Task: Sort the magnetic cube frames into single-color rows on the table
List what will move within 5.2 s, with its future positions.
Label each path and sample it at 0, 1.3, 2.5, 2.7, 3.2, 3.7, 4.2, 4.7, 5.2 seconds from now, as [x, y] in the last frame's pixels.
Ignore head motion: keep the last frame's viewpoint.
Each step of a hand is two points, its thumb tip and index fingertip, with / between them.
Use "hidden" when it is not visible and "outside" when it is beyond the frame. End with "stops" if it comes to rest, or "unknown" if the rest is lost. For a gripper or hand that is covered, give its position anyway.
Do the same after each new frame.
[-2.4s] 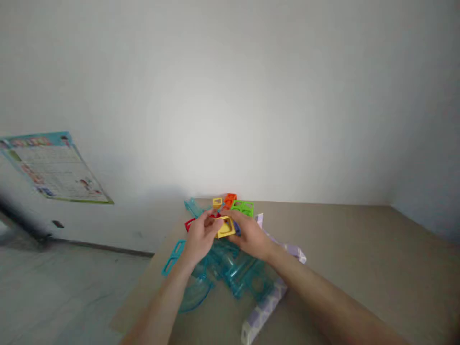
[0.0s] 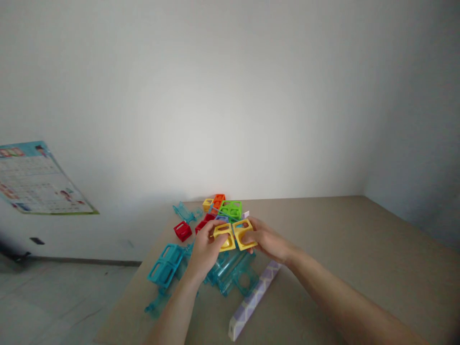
yellow magnetic cube frame: [244, 234] [242, 232] [189, 219] [182, 219] [191, 218] [204, 219] [223, 229] [231, 236] [228, 243]
yellow magnetic cube frame: [224, 237] [235, 251] [196, 239] [188, 237] [193, 235] [199, 238] [205, 236] [213, 240] [213, 246]
yellow magnetic cube frame: [212, 229] [212, 229] [216, 232] [215, 236] [225, 234] [233, 230] [247, 228] [246, 230] [246, 238]
left hand: [228, 235]/[226, 225] [234, 244]/[233, 229] [182, 229]/[188, 222] [174, 228]/[183, 222] [182, 224]/[192, 221] [194, 226]/[194, 219] [215, 233]/[205, 220] [225, 244]/[216, 225] [220, 236]/[224, 233]
right hand: [243, 243]/[236, 233] [243, 259]/[250, 217] [213, 238]/[215, 226] [218, 232]/[217, 229] [224, 227]/[227, 228] [238, 228]/[234, 221] [246, 232]/[244, 210] [246, 239]/[243, 215] [242, 259]/[243, 218]

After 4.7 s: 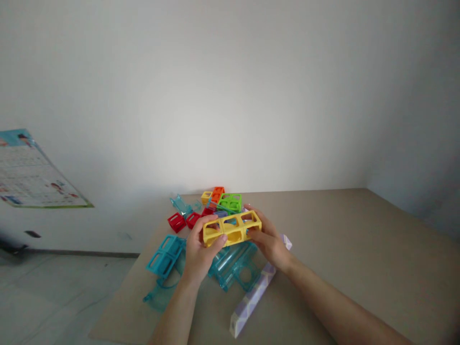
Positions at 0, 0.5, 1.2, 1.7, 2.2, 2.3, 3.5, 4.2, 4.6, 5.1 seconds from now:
yellow magnetic cube frame: [231, 229] [229, 236] [234, 240] [234, 244] [197, 241] [187, 240] [221, 242] [223, 248] [222, 248] [219, 245]
yellow magnetic cube frame: [213, 233] [213, 239] [220, 254] [232, 265] [203, 267] [195, 267] [218, 267] stops
yellow magnetic cube frame: [250, 224] [253, 233] [252, 223] [236, 223] [192, 219] [180, 217] [223, 219] [226, 225] [224, 224] [221, 221]
yellow magnetic cube frame: [206, 197] [206, 197] [206, 197] [206, 197] [206, 197] [206, 197] [236, 187] [229, 203] [226, 202] [222, 198]
left hand: [225, 237]/[216, 218] [221, 229]/[224, 226] [224, 232]/[230, 231] [229, 234]/[230, 225] unknown
right hand: [247, 232]/[244, 207] [244, 253]/[244, 210] [245, 237]/[253, 204] [234, 241]/[230, 228] [233, 213]/[228, 216] [217, 199]/[218, 200] [232, 178]/[235, 179] [226, 199]/[223, 199] [224, 199]/[221, 199] [223, 203]/[217, 191]

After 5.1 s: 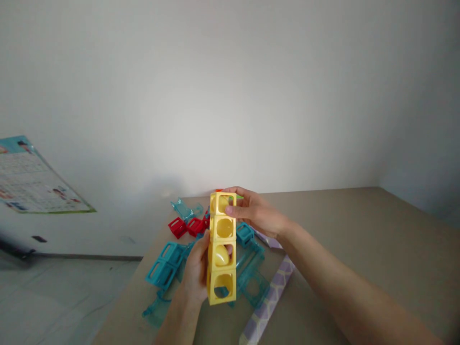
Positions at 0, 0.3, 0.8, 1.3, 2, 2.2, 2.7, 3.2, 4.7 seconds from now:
yellow magnetic cube frame: [222, 286] [223, 289] [231, 281] [221, 284] [227, 295] [225, 295] [225, 290] [235, 283] [238, 266]
yellow magnetic cube frame: [224, 228] [223, 231] [228, 228] [228, 228] [226, 233] [229, 236] [215, 231] [210, 231] [198, 234]
yellow magnetic cube frame: [224, 203] [223, 205] [226, 203] [231, 203] [223, 209] [229, 213] [233, 207] [229, 217] [211, 212]
left hand: [213, 230]/[225, 235] [214, 232]/[225, 236] [217, 234]/[232, 234] [214, 246]/[227, 240] [217, 230]/[235, 244] [220, 230]/[234, 239] [206, 229]/[222, 232] [205, 234]/[214, 225] [202, 235]/[204, 220]
right hand: [224, 210]/[218, 196] [223, 215]/[220, 195] [226, 214]/[219, 197] [236, 207]/[220, 191] [227, 208]/[223, 214] [223, 213]/[227, 216] [236, 217]/[224, 197] [236, 224]/[218, 209] [223, 230]/[212, 219]

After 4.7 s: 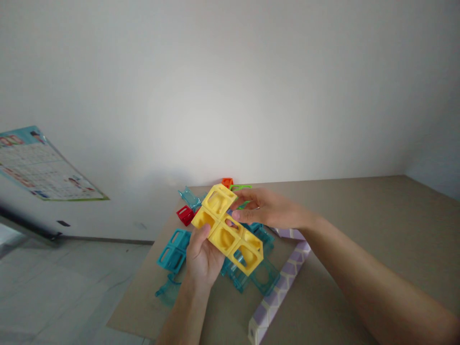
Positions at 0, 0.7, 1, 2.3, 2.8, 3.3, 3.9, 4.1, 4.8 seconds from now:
yellow magnetic cube frame: [226, 238] [218, 230] [224, 233] [244, 231] [237, 233] [235, 226] [250, 229] [256, 235] [269, 242]
yellow magnetic cube frame: [247, 255] [241, 239] [246, 248] [258, 254] [247, 257] [249, 245] [269, 241] [277, 241] [286, 242]
yellow magnetic cube frame: [206, 222] [196, 223] [202, 223] [230, 208] [227, 213] [219, 209] [233, 218] [236, 231] [246, 242]
yellow magnetic cube frame: [219, 200] [200, 202] [209, 201] [249, 197] [244, 203] [234, 195] [244, 200] [244, 207] [245, 213]
left hand: [210, 223]/[212, 208] [201, 224]/[196, 212] [209, 222]/[211, 213] [240, 203]/[244, 202] [238, 206]/[243, 207] [227, 202]/[231, 200] [224, 203]/[235, 198] [231, 211]/[240, 205] [232, 219]/[247, 213]

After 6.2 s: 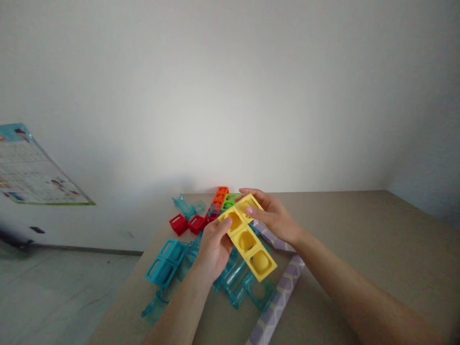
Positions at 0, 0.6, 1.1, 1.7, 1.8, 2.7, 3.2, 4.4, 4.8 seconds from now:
yellow magnetic cube frame: [247, 241] [245, 220] [248, 214] [252, 207] [252, 203] [252, 197] [247, 204] [240, 222] [264, 218]
yellow magnetic cube frame: [261, 263] [266, 236] [268, 228] [270, 224] [267, 223] [266, 218] [249, 228] [224, 239] [220, 232]
yellow magnetic cube frame: [232, 221] [216, 212] [218, 210] [207, 217] [208, 216] [221, 225] [228, 228] [208, 221] [202, 220]
yellow magnetic cube frame: [249, 207] [229, 196] [225, 195] [212, 200] [206, 199] [224, 204] [225, 206] [225, 206] [215, 202]
left hand: [232, 216]/[239, 210] [209, 207]/[225, 200] [209, 207]/[224, 202] [207, 213]/[211, 216] [210, 218]/[209, 220] [213, 211]/[227, 210] [229, 216]/[230, 208] [219, 212]/[212, 208] [208, 207]/[212, 202]
right hand: [246, 208]/[240, 194] [252, 218]/[236, 227] [256, 209]/[240, 220] [258, 201]/[243, 210] [257, 199]/[243, 201] [263, 194]/[247, 188] [241, 215]/[241, 196] [240, 233]/[230, 217] [263, 225]/[254, 220]

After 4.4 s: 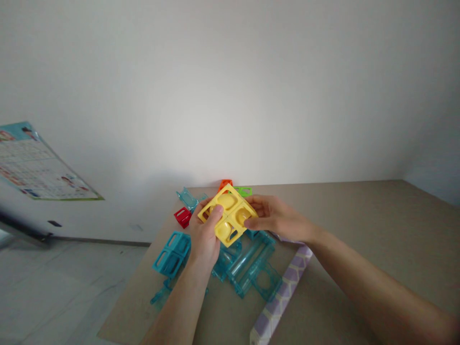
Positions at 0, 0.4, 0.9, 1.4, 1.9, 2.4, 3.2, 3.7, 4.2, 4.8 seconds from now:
yellow magnetic cube frame: [244, 214] [269, 210] [259, 200] [263, 194] [264, 199] [265, 231] [273, 218] [261, 218] hidden hidden
yellow magnetic cube frame: [228, 231] [224, 224] [230, 224] [232, 221] [229, 214] [241, 222] [252, 193] [240, 215] [245, 216] [253, 210]
yellow magnetic cube frame: [211, 214] [205, 213] [210, 217] [212, 217] [211, 214] [219, 221] [216, 213] [218, 217] [224, 220] [233, 229]
yellow magnetic cube frame: [229, 198] [218, 194] [217, 195] [217, 196] [210, 192] [219, 198] [208, 193] [214, 196] [221, 198] [233, 207]
left hand: [222, 204]/[216, 200] [210, 199]/[215, 195] [210, 203]/[217, 192] [212, 202]/[216, 192] [201, 198]/[209, 192] [219, 204]/[221, 203] [205, 201]/[213, 197] [213, 201]/[218, 199] [222, 203]/[221, 206] [236, 209]/[234, 203]
right hand: [244, 225]/[233, 210] [268, 217]/[259, 212] [265, 212]/[248, 194] [256, 192]/[256, 194] [257, 210]/[263, 204] [244, 216]/[243, 222] [263, 187]/[250, 196] [251, 214]/[246, 213] [252, 214]/[245, 211] [258, 208]/[256, 207]

